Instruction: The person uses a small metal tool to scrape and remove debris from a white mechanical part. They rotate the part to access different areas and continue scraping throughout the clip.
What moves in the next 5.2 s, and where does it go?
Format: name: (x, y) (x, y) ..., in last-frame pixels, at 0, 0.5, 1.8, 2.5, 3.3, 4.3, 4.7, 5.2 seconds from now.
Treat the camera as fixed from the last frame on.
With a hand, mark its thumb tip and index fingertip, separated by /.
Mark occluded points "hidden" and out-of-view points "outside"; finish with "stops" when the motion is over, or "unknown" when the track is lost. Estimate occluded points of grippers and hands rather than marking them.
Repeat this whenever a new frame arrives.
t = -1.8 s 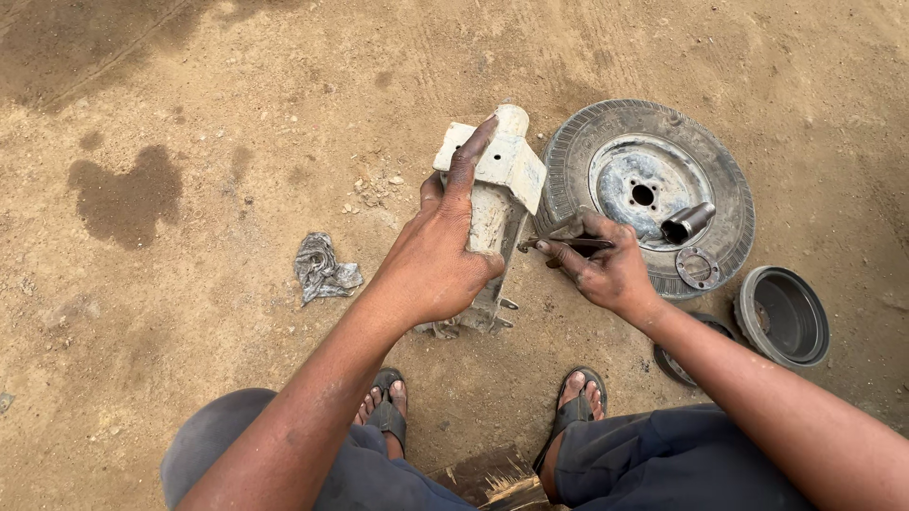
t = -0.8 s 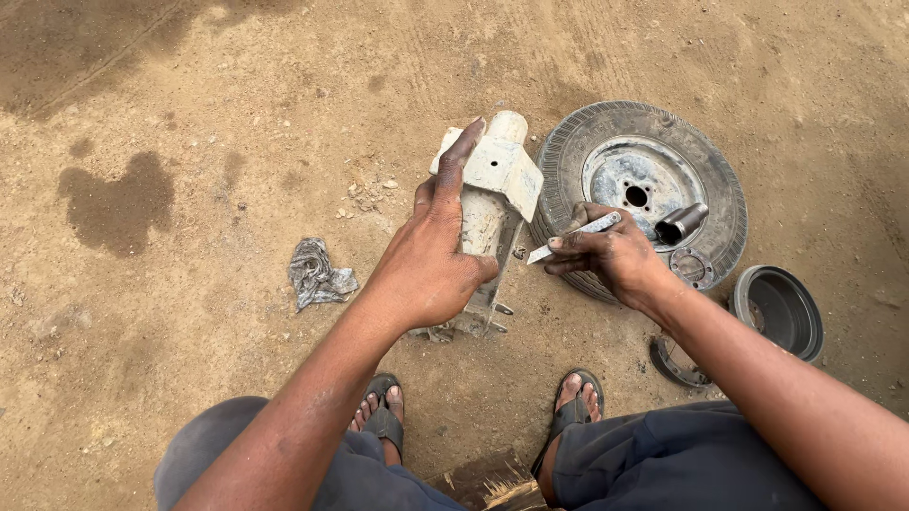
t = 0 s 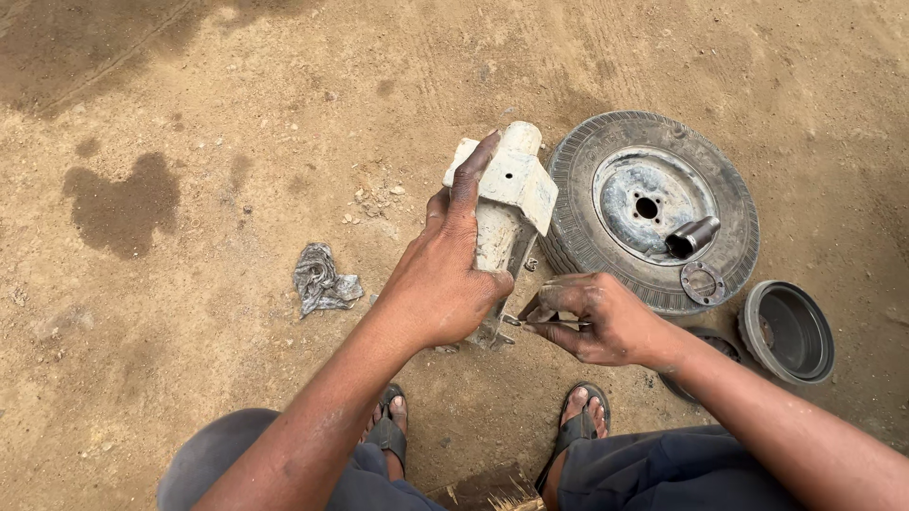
white metal mechanical part: (496, 231) (499, 235) (503, 225) (499, 228) (502, 229) (506, 214) (511, 218) (510, 224)
thin metal scraping blade: (547, 322) (561, 308) (580, 258) (580, 245) (583, 237) (590, 307) (604, 265) (588, 273)
left hand: (504, 278)/(491, 124) (504, 281)/(495, 123) (508, 281)/(502, 132) (503, 286)/(501, 136) (504, 282)/(497, 128) (530, 279)/(504, 143) (520, 284)/(508, 142) (538, 282)/(505, 144)
right hand: (543, 299)/(540, 284) (550, 299)/(542, 276) (564, 260)/(567, 247) (560, 248)/(573, 247) (555, 250)/(569, 247) (571, 292)/(569, 278) (570, 267)/(567, 243) (559, 272)/(561, 248)

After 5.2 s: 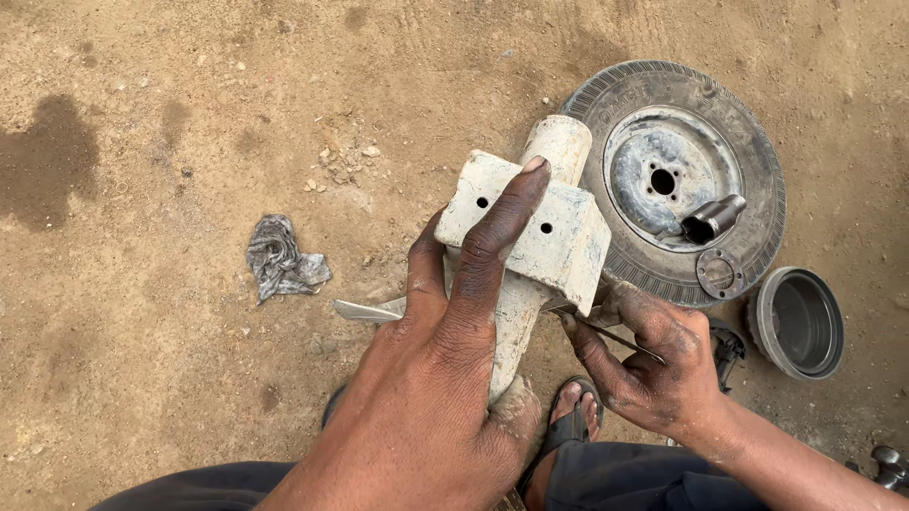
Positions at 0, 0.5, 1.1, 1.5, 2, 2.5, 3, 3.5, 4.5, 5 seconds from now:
white metal mechanical part: (518, 295) (518, 289) (524, 290) (521, 269) (508, 263) (502, 247) (506, 263) (510, 268) (578, 297) (533, 280)
thin metal scraping blade: (614, 338) (612, 337) (593, 368) (563, 359) (587, 301) (584, 286) (571, 292) (541, 301) (739, 303) (602, 301)
left hand: (553, 385)/(520, 171) (545, 384)/(518, 170) (538, 387)/(535, 159) (509, 360)/(526, 145) (513, 349)/(510, 140) (506, 345)/(501, 140) (513, 358)/(507, 138) (510, 359)/(510, 151) (611, 286)/(532, 135) (586, 181)/(555, 103)
right hand: (574, 329)/(580, 299) (569, 325)/(594, 293) (564, 337)/(570, 320) (553, 322)/(555, 311) (567, 291)/(576, 285) (566, 277)/(577, 274) (551, 293)/(553, 269) (545, 310)/(549, 267) (676, 327)/(678, 294) (587, 302)/(606, 310)

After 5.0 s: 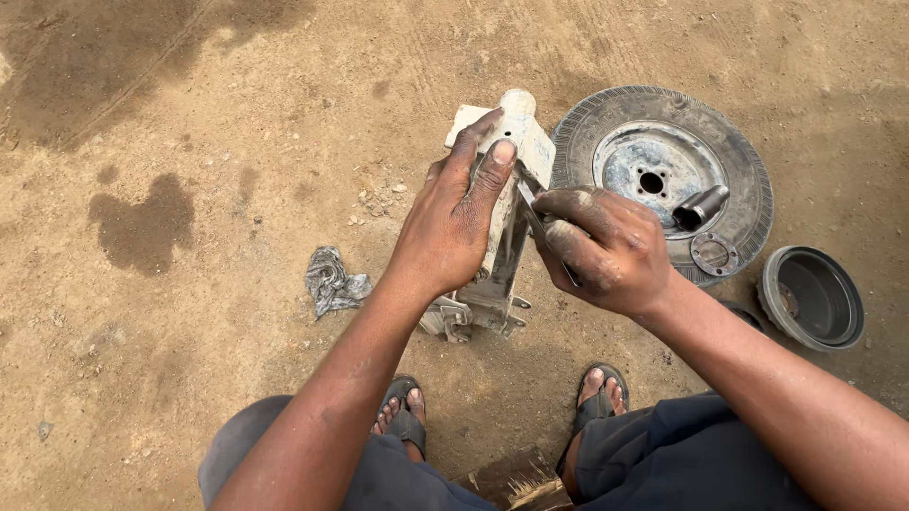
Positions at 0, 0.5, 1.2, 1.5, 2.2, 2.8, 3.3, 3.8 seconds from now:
thin metal scraping blade: (544, 231) (555, 214) (546, 210) (574, 220) (519, 230) (519, 266) (520, 261) (518, 251)
left hand: (505, 150)/(492, 113) (509, 150)/(487, 104) (507, 158)/(479, 110) (503, 160)/(472, 110) (514, 172)/(474, 106) (519, 180)/(472, 100) stops
right hand: (537, 236)/(545, 235) (553, 210)/(549, 203) (556, 219)/(546, 202) (565, 220)/(562, 214) (552, 269)/(545, 265) (556, 292)/(544, 282) (560, 288)/(547, 278) (557, 286)/(542, 275)

